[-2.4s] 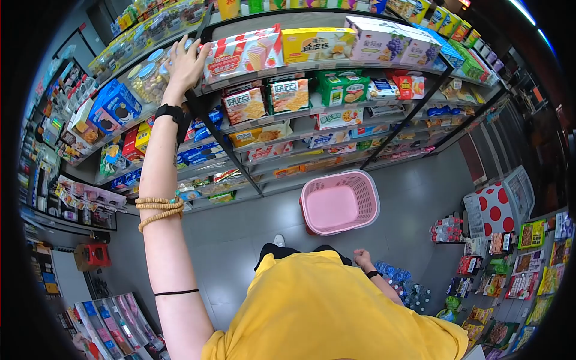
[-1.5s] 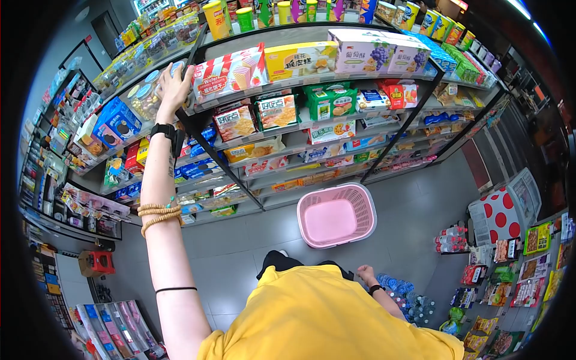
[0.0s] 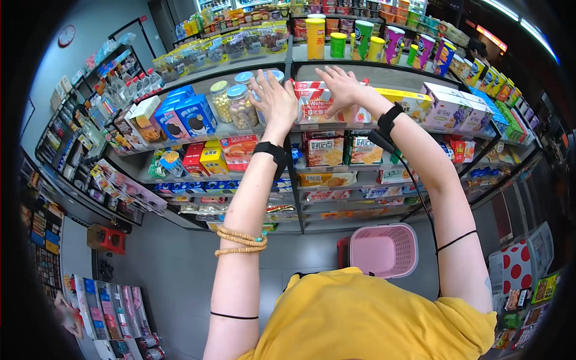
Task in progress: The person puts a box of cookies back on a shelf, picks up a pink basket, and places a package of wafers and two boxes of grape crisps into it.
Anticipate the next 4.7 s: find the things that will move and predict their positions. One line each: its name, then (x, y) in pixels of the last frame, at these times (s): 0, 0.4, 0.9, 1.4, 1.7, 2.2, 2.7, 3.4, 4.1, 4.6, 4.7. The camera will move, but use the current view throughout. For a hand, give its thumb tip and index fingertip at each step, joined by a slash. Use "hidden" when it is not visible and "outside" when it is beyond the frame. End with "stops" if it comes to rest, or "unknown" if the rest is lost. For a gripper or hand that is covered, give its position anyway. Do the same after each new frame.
red and white wafer packs: (331, 102) (329, 104) (328, 91) (362, 70) (372, 203) (389, 279) (373, 250) (367, 253) stops
left hand: (288, 83)/(268, 72) (289, 84)/(268, 74) (288, 82)/(266, 74) (293, 85)/(271, 75) (305, 91)/(284, 76) (305, 101)/(296, 79) (286, 98)/(300, 87) (298, 161)/(290, 144) (314, 99)/(295, 81) unknown
right hand: (331, 115)/(320, 69) (342, 112)/(326, 78) (340, 99)/(329, 74) (375, 83)/(374, 48) (387, 227)/(392, 192) (387, 277)/(397, 272) (377, 247)/(378, 246) (370, 253)/(372, 253) (383, 282)/(384, 281) (389, 253)/(391, 256) (393, 222)/(393, 221)

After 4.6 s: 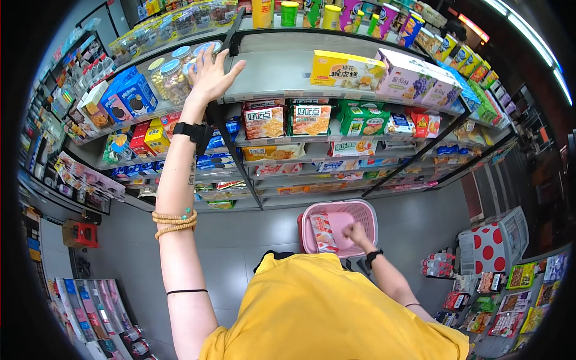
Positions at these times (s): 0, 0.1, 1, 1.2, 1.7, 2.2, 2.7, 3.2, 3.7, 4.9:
yellow cake box: (348, 72) (348, 72) (332, 69) (327, 54) (333, 225) (346, 249) (346, 245) stops
right hand: (343, 230)/(345, 234) (343, 198)/(343, 197) (355, 67)/(346, 56) (350, 73)/(353, 53) (338, 231)/(347, 214) (347, 257)/(354, 251) stops

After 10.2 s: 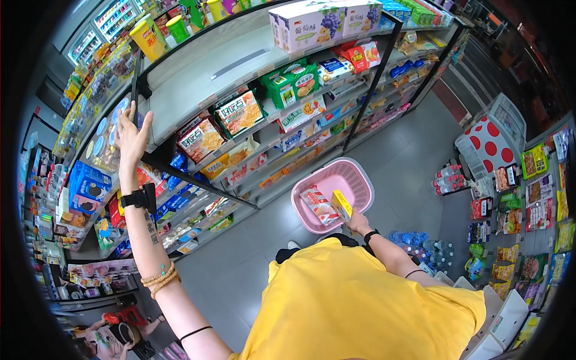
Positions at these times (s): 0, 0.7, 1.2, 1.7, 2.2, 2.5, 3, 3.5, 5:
yellow cake box: (342, 206) (329, 206) (316, 194) (320, 192) (318, 200) stops
right hand: (345, 222)/(354, 210) (341, 213)/(344, 205) (327, 205)/(331, 201) (333, 207)/(331, 202) (365, 215)/(364, 218) (373, 226)/(372, 230) (371, 234)/(370, 240) (372, 234)/(377, 239) (332, 21)/outside

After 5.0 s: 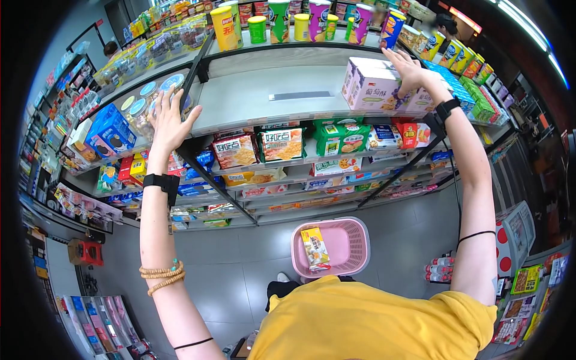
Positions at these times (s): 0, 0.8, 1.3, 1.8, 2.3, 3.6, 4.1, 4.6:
pair of purple grape crisp boxes: (373, 85) (367, 73) (375, 183) (355, 233) (366, 260) (340, 283) (343, 287) (345, 289)
right hand: (404, 95)/(384, 50) (396, 91)/(388, 48) (386, 221)/(402, 165) (379, 258)/(364, 234) (394, 273)/(375, 252) (360, 287)/(346, 257) (362, 291)/(348, 267) (368, 293)/(357, 271)

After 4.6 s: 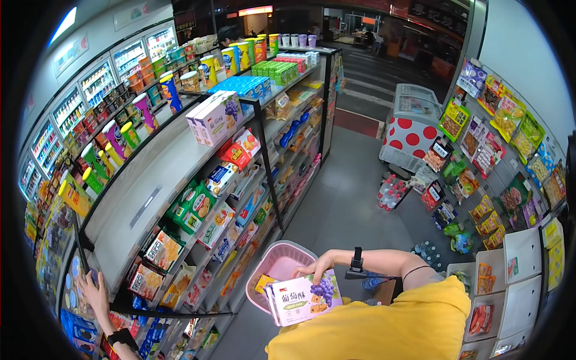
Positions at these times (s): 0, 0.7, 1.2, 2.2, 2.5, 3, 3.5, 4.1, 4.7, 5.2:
pair of purple grape crisp boxes: (304, 298) (307, 298) (307, 297) (305, 295) (304, 294) (304, 296) (303, 297) (299, 292) (283, 280) (299, 305)
right hand: (316, 286)/(295, 280) (317, 284)/(303, 282) (317, 282)/(305, 277) (314, 275)/(303, 276) (315, 272)/(303, 274) (315, 274)/(300, 276) (320, 281)/(298, 276) (318, 278)/(297, 271) (307, 267)/(282, 252) (316, 287)/(291, 282)

